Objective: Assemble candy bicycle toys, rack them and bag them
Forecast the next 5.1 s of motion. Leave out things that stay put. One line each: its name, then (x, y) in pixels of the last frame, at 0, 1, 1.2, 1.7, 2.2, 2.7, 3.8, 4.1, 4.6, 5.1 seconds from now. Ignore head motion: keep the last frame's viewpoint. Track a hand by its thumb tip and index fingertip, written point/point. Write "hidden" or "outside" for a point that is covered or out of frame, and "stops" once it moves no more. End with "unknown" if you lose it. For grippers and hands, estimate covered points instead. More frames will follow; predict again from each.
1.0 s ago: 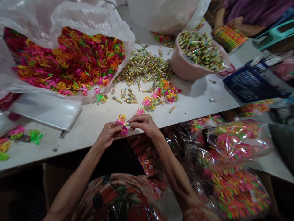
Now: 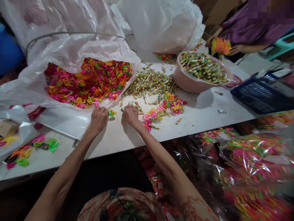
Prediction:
green toy bicycle: (111, 114) (118, 132) (120, 134) (125, 138) (153, 111) hidden hidden hidden hidden hidden
candy tube: (123, 110) (125, 131) (126, 132) (130, 136) hidden hidden hidden hidden hidden hidden
yellow toy bicycle with pink wheels: hidden hidden hidden hidden hidden hidden (115, 128) (120, 130) (123, 134) (146, 121)
candy tube: hidden hidden hidden hidden hidden hidden (122, 126) (125, 130) (128, 134) (156, 115)
left hand: (108, 114)/(111, 116) (123, 133)/(122, 130) (124, 135)/(123, 131) (128, 139)/(128, 134) (118, 122)/(119, 117) (117, 98)/(114, 97) (117, 128)/(115, 124) (120, 130)/(117, 127) (125, 133)/(120, 134) (122, 120)/(121, 120)
right hand: (125, 112)/(122, 112) (126, 129)/(125, 129) (126, 132)/(125, 132) (130, 137)/(129, 137) (149, 111)/(147, 109) (131, 117)/(129, 117) (122, 126)/(121, 126) (123, 127)/(124, 128) (126, 129)/(127, 132) (151, 113)/(150, 114)

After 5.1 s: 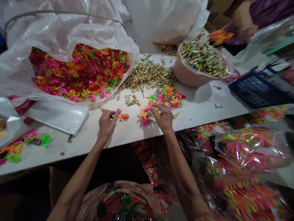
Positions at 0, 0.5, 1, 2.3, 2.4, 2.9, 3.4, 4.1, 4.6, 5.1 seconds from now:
orange toy bicycle with red wheel: (123, 115) (117, 113) (123, 124) hidden hidden hidden (136, 105) stops
candy tube: hidden (128, 103) (130, 122) hidden hidden hidden hidden hidden hidden hidden
pink toy bicycle with green and yellow wheels: hidden hidden hidden hidden hidden (110, 94) (108, 99) (117, 108) stops
candy tube: hidden hidden hidden hidden hidden hidden (122, 103) (126, 117) (121, 124) (124, 125)
candy tube: hidden hidden hidden hidden hidden hidden (126, 103) (129, 118) (126, 124) (130, 123)
left hand: (119, 114)/(119, 114) (113, 115)/(116, 115) (125, 127)/(122, 123) (115, 104)/(116, 101) (108, 99)/(110, 96) (106, 93)/(110, 91) (107, 100)/(107, 97) (113, 119)/(112, 113) (119, 123)/(117, 119) (119, 123)/(117, 122)
right hand: (150, 107)/(148, 108) (130, 103)/(128, 104) (131, 121)/(130, 123) unknown

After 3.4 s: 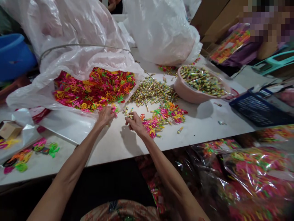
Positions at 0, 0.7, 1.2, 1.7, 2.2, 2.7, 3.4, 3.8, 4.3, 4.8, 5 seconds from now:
pink toy bicycle with green and red wheels: hidden (118, 134) (122, 134) (124, 137) (127, 139) (128, 142) (131, 144) (149, 130) hidden hidden hidden
pink toy bicycle with green and yellow wheels: (114, 112) (123, 121) (123, 121) (123, 121) (123, 121) (123, 121) (123, 121) (123, 121) (120, 126) (127, 139) (128, 140)
candy tube: (128, 117) (131, 130) (127, 136) (130, 138) (132, 139) (133, 142) (136, 144) (153, 126) hidden hidden hidden
candy tube: (131, 117) (134, 131) (131, 137) (136, 136) (140, 135) (140, 135) (144, 140) (137, 132) (130, 124) (132, 136) (133, 138)
left hand: (114, 113)/(114, 109) (118, 131)/(118, 125) (124, 136)/(123, 132) (125, 136)/(123, 135) (127, 140)/(124, 138) (129, 143)/(125, 141) (133, 145)/(128, 142) (125, 130)/(125, 127) (124, 124)/(122, 125) (128, 138)/(126, 133) (129, 141)/(129, 135)
right hand: (126, 116)/(127, 115) (129, 128)/(129, 128) (125, 139)/(125, 135) (128, 139)/(129, 138) (134, 139)/(135, 136) (135, 139)/(135, 137) (136, 143)/(136, 141) (148, 126)/(147, 124) (129, 122)/(130, 122) (132, 134)/(132, 134) (133, 137)/(133, 135)

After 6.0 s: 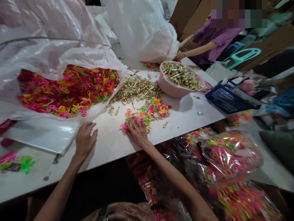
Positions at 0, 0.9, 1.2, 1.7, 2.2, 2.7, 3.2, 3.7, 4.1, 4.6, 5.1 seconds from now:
candy tube: (92, 126) (96, 128) (91, 124) (97, 129) (100, 130) (105, 124) hidden hidden hidden hidden hidden
bunch of candy tubes: hidden (112, 110) (105, 109) (110, 113) (109, 114) (109, 121) (118, 121) (119, 128) (124, 135) (126, 136) (137, 130)
pink and yellow toy bicycle: hidden hidden hidden hidden hidden hidden hidden (103, 131) (111, 143) (113, 143) (127, 132)
left hand: (96, 129)/(96, 124) (94, 127)/(99, 128) (94, 130)/(97, 127) (95, 131)/(98, 128) (96, 132)/(102, 131) (106, 128)/(108, 126) (85, 109)/(85, 110) (105, 132)/(103, 130) (112, 144)/(111, 141) (116, 142)/(112, 143) (125, 131)/(123, 132)
right hand: (127, 130)/(126, 122) (113, 108)/(115, 108) (108, 109)/(105, 109) (115, 109)/(112, 109) (112, 114)/(108, 113) (105, 123)/(106, 125) (114, 124)/(117, 123) (113, 132)/(115, 131) (117, 142)/(117, 140) (119, 143)/(120, 141) (132, 130)/(136, 133)

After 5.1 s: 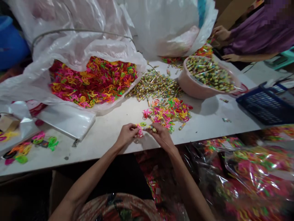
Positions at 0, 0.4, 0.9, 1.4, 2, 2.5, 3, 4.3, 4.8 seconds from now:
bunch of candy tubes: (152, 129) (146, 124) (136, 126) (136, 130) (137, 130) (135, 129) (134, 132) (145, 135) (141, 129)
multicolored toy bicycle with magenta wheels: hidden hidden (94, 98) (92, 103) (98, 111) (104, 118) (119, 134) (132, 138) hidden
tangled orange toy bicycles: hidden hidden (103, 102) (100, 105) (100, 108) (120, 113) stops
left hand: (138, 128)/(137, 129) (108, 98)/(112, 100) (100, 99)/(95, 88) (93, 105)/(94, 97) (88, 101)/(91, 97) (105, 116)/(101, 112) (119, 133)/(115, 130) (134, 136)/(130, 133) (115, 115)/(115, 116)
right hand: (146, 128)/(149, 131) (141, 124)/(141, 127) (131, 127)/(132, 126) (130, 130)/(131, 130) (131, 131)/(132, 130) (129, 130)/(130, 128) (128, 135)/(129, 133) (139, 134)/(140, 136) (137, 126)/(136, 124)

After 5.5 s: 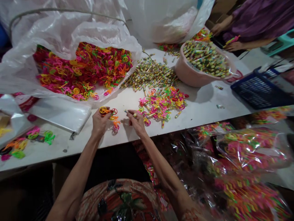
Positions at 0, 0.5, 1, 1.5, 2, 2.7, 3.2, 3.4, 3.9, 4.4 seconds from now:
bunch of candy tubes: (133, 115) (133, 112) (136, 115) (134, 117) (141, 112) (142, 115) (142, 118) (140, 119) (136, 123) (133, 125)
tangled orange toy bicycles: (111, 117) (118, 119) (119, 121) (119, 119) (121, 113) (124, 117) (125, 121) (125, 121) (126, 123) (121, 123)
left hand: (114, 113)/(110, 109) (121, 119)/(121, 114) (124, 120)/(124, 116) (124, 116)/(123, 110) (120, 118)/(119, 119) (122, 123)/(122, 113) (122, 124)/(124, 117) (123, 127)/(126, 122) (121, 123)/(122, 119) (121, 124)/(119, 122)
right hand: (126, 112)/(126, 112) (125, 113)/(124, 115) (127, 116)/(127, 117) (127, 113)/(128, 115) (132, 109)/(133, 112) (134, 116)/(134, 115) (134, 120)/(136, 120) (134, 119)/(133, 119) (127, 123)/(128, 127) (122, 125)/(122, 123)

